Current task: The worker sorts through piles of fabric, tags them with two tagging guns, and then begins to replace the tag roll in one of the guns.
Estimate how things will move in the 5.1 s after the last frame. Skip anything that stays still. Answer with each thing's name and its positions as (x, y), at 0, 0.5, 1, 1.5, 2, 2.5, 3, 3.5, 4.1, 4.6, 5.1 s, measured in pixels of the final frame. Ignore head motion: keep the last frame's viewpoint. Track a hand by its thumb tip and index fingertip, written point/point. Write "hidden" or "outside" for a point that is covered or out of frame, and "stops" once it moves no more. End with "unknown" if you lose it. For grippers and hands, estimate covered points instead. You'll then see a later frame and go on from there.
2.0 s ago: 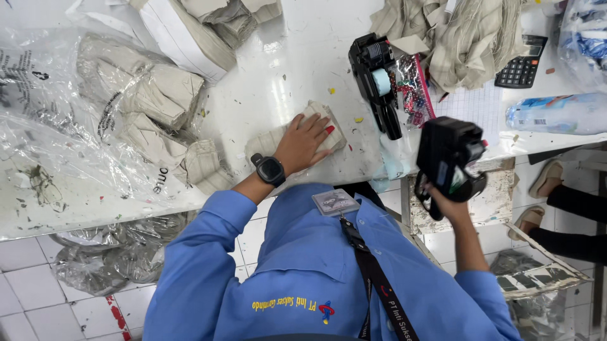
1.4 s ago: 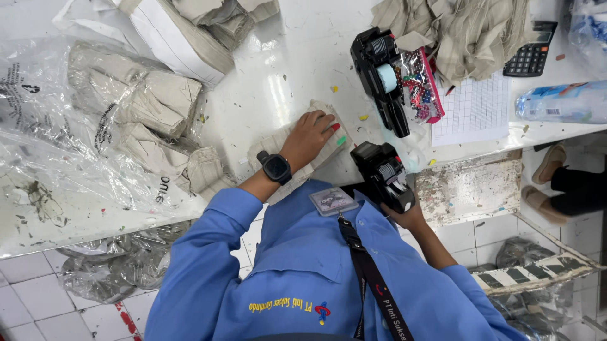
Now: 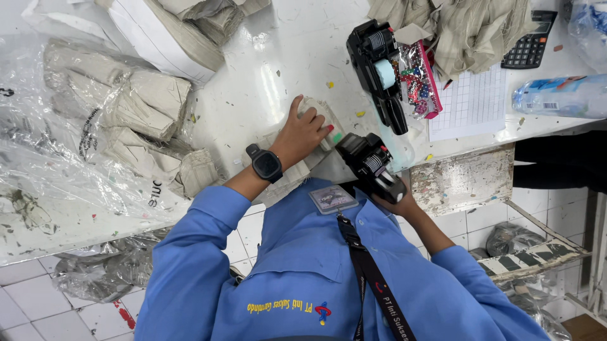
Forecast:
black tagging gun with green label roll: (371, 166) (375, 164) (378, 169) (362, 162) (382, 167) (379, 160) (375, 159) (473, 130) outside outside outside
small stack of beige fabric pieces: (296, 152) (296, 151) (296, 150) (294, 153) (295, 151) (297, 150) (292, 150) (296, 154) (296, 154) (296, 154) (310, 157)
white label backing strip: hidden hidden hidden hidden hidden hidden hidden hidden (442, 162) (481, 158) (453, 178)
left hand: (327, 134)/(324, 136) (329, 133)/(325, 137) (324, 134)/(323, 139) (323, 133)/(323, 136) (321, 129)/(319, 136) (322, 131)/(320, 136) (320, 133)/(318, 138) (403, 190)/(398, 134) (299, 179)/(300, 176) (438, 226)/(452, 208) (323, 135)/(327, 135)
right hand: (368, 201)/(372, 187) (368, 196)/(375, 180) (371, 206)/(381, 183) (364, 197)/(375, 176) (375, 199)/(381, 179) (345, 191)/(356, 178) (367, 193)/(373, 181) (457, 186)/(431, 182) outside unknown

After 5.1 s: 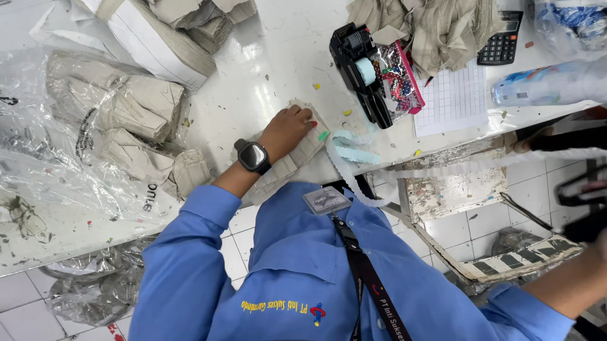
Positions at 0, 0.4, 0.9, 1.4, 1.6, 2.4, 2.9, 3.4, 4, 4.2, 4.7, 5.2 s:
black tagging gun with green label roll: (588, 199) (374, 158) (372, 160) (369, 151) (367, 148) (363, 154) (362, 158) (359, 161) (344, 160) (367, 167) (344, 161) (408, 128)
small stack of beige fabric pieces: (289, 147) (282, 147) (282, 143) (286, 148) (289, 147) (282, 149) (281, 143) (281, 144) (284, 138) (289, 135) (279, 143) (275, 143)
left hand: (307, 133)/(310, 133) (308, 136)/(311, 135) (308, 134)/(310, 134) (310, 132)/(309, 138) (309, 135)/(311, 138) (310, 131)/(307, 140) (305, 132)/(306, 136) (308, 133)/(311, 133) (275, 166)/(277, 167) (285, 186)/(281, 170) (297, 145)/(304, 132) (343, 152)/(347, 138)
right hand: (579, 186)/(585, 182) (378, 197)/(385, 185) (371, 195)/(381, 191) (370, 186)/(383, 180) (372, 184)/(386, 179) (365, 187)/(376, 189) (365, 192)/(372, 186) (363, 192)/(378, 197) (352, 192)/(364, 189) (349, 205)/(356, 190) (352, 197)/(360, 193) (405, 181)/(382, 180)

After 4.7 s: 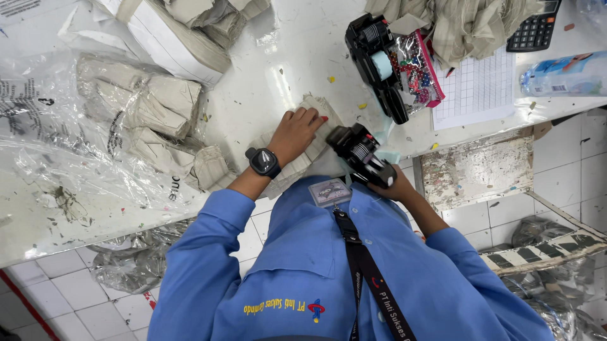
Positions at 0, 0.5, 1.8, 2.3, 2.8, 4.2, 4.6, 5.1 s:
black tagging gun with green label roll: (360, 154) (427, 127) (378, 152) (377, 156) (369, 153) (380, 96) (394, 109) (408, 117)
left hand: (314, 140)/(321, 128) (359, 152)/(364, 137) (323, 128)/(325, 130) (315, 132)/(323, 127) (314, 133)/(322, 130) (342, 105)/(355, 80) (370, 128)/(374, 103) (391, 134)/(401, 96)
right hand: (368, 191)/(376, 187) (421, 182)/(398, 179) (380, 191)/(390, 183) (369, 188)/(386, 174) (372, 187)/(377, 177) (471, 173)/(525, 165) (425, 161)/(454, 143) (370, 177)/(385, 152)

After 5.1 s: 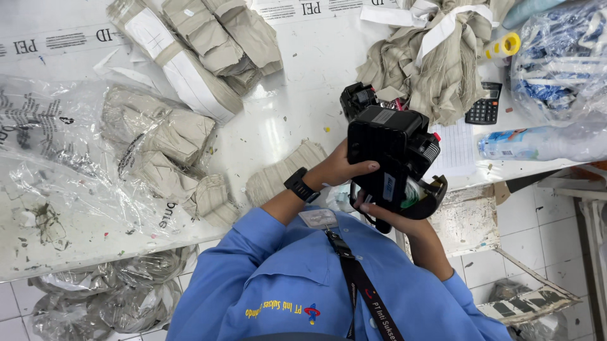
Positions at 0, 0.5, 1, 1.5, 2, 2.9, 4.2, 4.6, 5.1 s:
black tagging gun with green label roll: (391, 156) (386, 181) (367, 195) (362, 189) (367, 200) (460, 150) (458, 118) (457, 107) (540, 105)
white label backing strip: hidden hidden hidden hidden hidden (388, 223) (384, 152) (393, 144) (401, 142)
left hand: (378, 167)/(385, 140) (318, 169)/(320, 165) (318, 168)/(319, 167) (316, 166)/(318, 168) (316, 166)/(317, 166) (353, 190)/(351, 181) (406, 163)/(392, 123) (392, 150)/(384, 145) (392, 149)/(394, 149)
right hand: (360, 204)/(372, 186) (384, 215)/(396, 212) (358, 219)/(374, 209) (356, 224)/(368, 210) (369, 231)/(371, 220) (480, 223)/(432, 219) (508, 188)/(406, 191) (508, 163)/(415, 190) (585, 156)/(503, 152)

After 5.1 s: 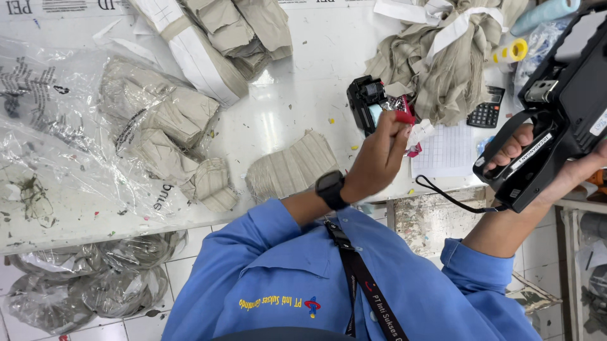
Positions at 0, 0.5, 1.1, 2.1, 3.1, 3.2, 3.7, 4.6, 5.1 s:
black tagging gun with green label roll: (564, 104) (382, 180) (360, 182) (432, 159) (419, 162) (390, 170) (382, 189) (437, 127) (446, 134)
small stack of beige fabric pieces: (292, 168) (294, 168) (293, 167) (285, 154) (285, 154) (285, 154) (288, 164) (262, 161) (262, 161)
white label backing strip: (419, 134) (341, 154) stops
left hand: (410, 141)/(411, 141) (319, 159)/(323, 160) (315, 162)/(319, 160) (409, 185)/(396, 123) (358, 141)/(359, 129) (334, 154)/(337, 147) (316, 169)/(322, 159) (365, 146)/(354, 117) (361, 149)/(363, 113)
right hand: (606, 156)/(521, 150) (381, 216)/(386, 203) (355, 201)/(367, 199) (425, 213)/(408, 211) (392, 221)/(385, 203) (387, 220)/(388, 196) (376, 226)/(384, 212) (420, 197)/(409, 194) (412, 211)/(400, 204)

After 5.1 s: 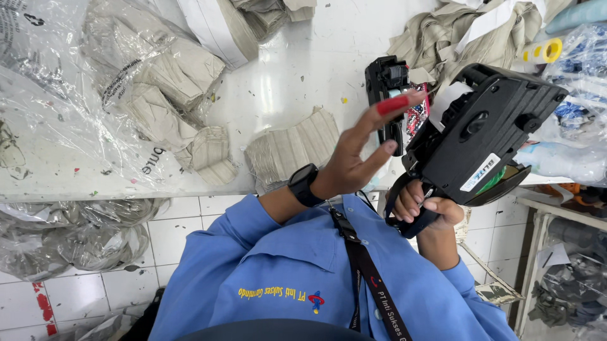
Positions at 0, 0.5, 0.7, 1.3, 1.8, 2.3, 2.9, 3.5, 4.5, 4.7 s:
black tagging gun with green label roll: (484, 140) (503, 151) (462, 151) (482, 150) (501, 147) (481, 158) (517, 142) (478, 145) (479, 137) (485, 140)
left hand: (400, 150)/(409, 108) (410, 200)/(433, 156) (418, 147)/(417, 111) (383, 158)/(361, 124) (360, 138)/(339, 144) (393, 189)/(391, 169) (366, 126)/(366, 77) (416, 148)/(380, 65) (421, 152)/(402, 89) (418, 152)/(398, 96)
right hand: (430, 216)/(418, 207) (433, 225)/(414, 217) (408, 213)/(389, 207) (442, 222)/(398, 206) (460, 224)/(410, 205) (435, 225)/(398, 216) (439, 215)/(425, 204) (420, 220)/(404, 209) (430, 223)/(408, 212) (432, 221)/(411, 210)

